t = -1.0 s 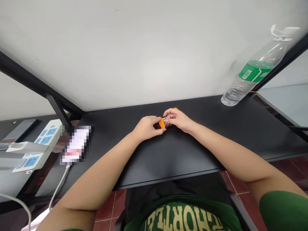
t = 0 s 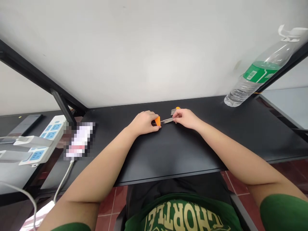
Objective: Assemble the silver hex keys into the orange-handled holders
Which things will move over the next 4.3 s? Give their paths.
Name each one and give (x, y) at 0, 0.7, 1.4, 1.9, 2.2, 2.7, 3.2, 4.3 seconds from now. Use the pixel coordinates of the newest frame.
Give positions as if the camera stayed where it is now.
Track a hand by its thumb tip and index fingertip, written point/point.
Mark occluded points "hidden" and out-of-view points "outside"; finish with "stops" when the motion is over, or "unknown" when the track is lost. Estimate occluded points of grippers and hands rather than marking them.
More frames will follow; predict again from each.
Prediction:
left hand: (159, 126)/(156, 124) (164, 130)/(159, 128) (160, 127)/(157, 124) (160, 126)/(159, 121) (160, 126)/(158, 122) (162, 126)/(159, 123) (161, 126)/(157, 123) (158, 125)/(154, 123)
right hand: (173, 120)/(174, 119) (168, 126)/(167, 127) (171, 124)/(171, 125) (175, 122)/(174, 124) (173, 125)/(174, 128) (167, 124)/(166, 122) (164, 122)/(169, 125) (175, 119)/(175, 119)

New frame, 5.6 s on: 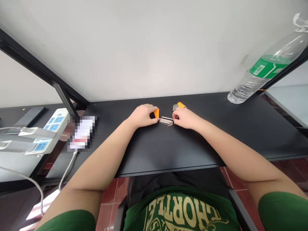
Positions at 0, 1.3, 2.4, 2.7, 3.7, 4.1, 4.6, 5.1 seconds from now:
orange hex key holder: (156, 114) (159, 116) (158, 114) (157, 113) (159, 116) (159, 117) (162, 117) (155, 109)
silver hex key: (167, 118) (167, 112) (161, 108) (159, 107) (162, 110) (163, 111) hidden hidden
left hand: (158, 119)/(157, 116) (162, 122)/(159, 120) (161, 119)/(158, 116) (159, 118)/(156, 115) (162, 121)/(159, 117) (163, 122)/(160, 119) (164, 122)/(162, 120) (157, 114)/(158, 106)
right hand: (175, 120)/(175, 121) (175, 110)/(171, 115) (173, 118)/(174, 119) (173, 120)/(173, 121) (173, 112)/(171, 115) (173, 112)/(170, 116) (168, 116)/(166, 115) (169, 121)/(171, 121)

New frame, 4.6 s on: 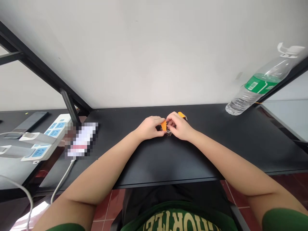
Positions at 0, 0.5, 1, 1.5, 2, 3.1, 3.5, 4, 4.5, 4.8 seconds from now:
orange hex key holder: (164, 126) (157, 118) (158, 119) (161, 122) stops
silver hex key: hidden hidden (175, 127) (168, 123) (169, 121) hidden hidden hidden hidden hidden
silver hex key: hidden hidden hidden hidden hidden hidden (171, 130) (169, 125) stops
left hand: (166, 131)/(163, 128) (159, 123)/(160, 115) (161, 125)/(161, 117) (163, 128)/(163, 122) (164, 129)/(162, 125) (164, 128)/(164, 121) (165, 129)/(163, 123) (164, 129)/(163, 124) (165, 128)/(162, 125) (165, 128)/(161, 127)
right hand: (170, 125)/(168, 124) (171, 130)/(172, 130) (180, 131)/(181, 131) (174, 123)/(173, 126) (176, 122)/(175, 127) (171, 131)/(170, 132) (177, 132)/(177, 131) (174, 126)/(173, 128) (176, 122)/(172, 125) (175, 123)/(172, 126)

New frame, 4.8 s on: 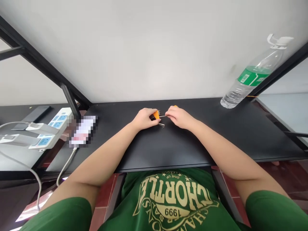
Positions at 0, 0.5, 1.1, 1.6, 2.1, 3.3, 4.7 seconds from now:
right hand: (169, 115)/(166, 118) (168, 115)/(165, 119) (169, 115)/(165, 118) (165, 119)/(161, 119) (165, 121)/(164, 123) (169, 118)/(167, 122) (172, 131)/(172, 133)

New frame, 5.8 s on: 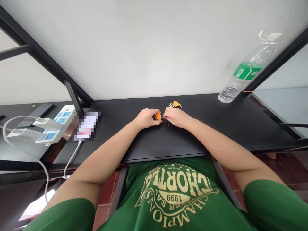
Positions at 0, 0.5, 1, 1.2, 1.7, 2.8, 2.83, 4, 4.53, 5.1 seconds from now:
orange hex key holder: (158, 116) (159, 115) (159, 115) (159, 115) (158, 115) (160, 117) (160, 117) (154, 107) stops
orange hex key holder: (176, 104) (176, 104) (176, 104) (176, 104) (176, 104) (176, 104) (176, 104) (166, 121) (162, 119) (156, 115)
small silver hex key: (165, 124) (165, 124) (167, 121) (165, 118) (164, 118) hidden hidden hidden hidden hidden
left hand: (161, 121)/(157, 119) (161, 121)/(158, 118) (161, 121)/(160, 117) (161, 120)/(160, 116) (160, 121)/(159, 118) (162, 122)/(161, 118) (162, 122)/(161, 118) (165, 126)/(162, 120) (165, 123)/(162, 119) (157, 119)/(157, 113)
right hand: (166, 116)/(166, 120) (167, 119)/(167, 119) (173, 125)/(173, 124) (172, 121)/(171, 122) (168, 117)/(169, 121) (165, 119)/(167, 120) (165, 118)/(167, 119) (167, 127)/(168, 120) (168, 123)/(166, 120) (177, 119)/(177, 118)

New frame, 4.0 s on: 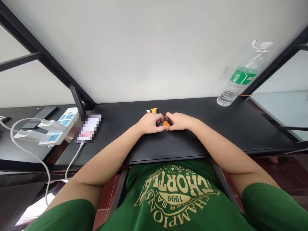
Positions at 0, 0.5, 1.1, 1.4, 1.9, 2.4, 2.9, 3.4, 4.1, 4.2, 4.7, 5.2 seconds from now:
orange hex key holder: (166, 124) (163, 121) (156, 118) (160, 117) (158, 116) (157, 115) (158, 115) (162, 117) (160, 117) (161, 117) (163, 118) (160, 116)
silver hex key: hidden hidden hidden hidden (166, 116) (171, 117) (167, 123) stops
left hand: (166, 128)/(162, 123) (165, 126)/(162, 122) (157, 122)/(157, 116) (161, 121)/(161, 115) (160, 120)/(160, 113) (158, 119)/(158, 113) (160, 120)/(160, 113) (163, 122)/(163, 116) stops
right hand: (168, 130)/(168, 122) (168, 126)/(167, 123) (177, 122)/(177, 120) (168, 120)/(168, 118) (175, 116)/(174, 116) (176, 117)/(175, 118) (175, 125)/(173, 124) (170, 120)/(167, 118) (171, 122)/(174, 123) (169, 117)/(171, 118) (171, 118)/(167, 116) (174, 122)/(176, 123)

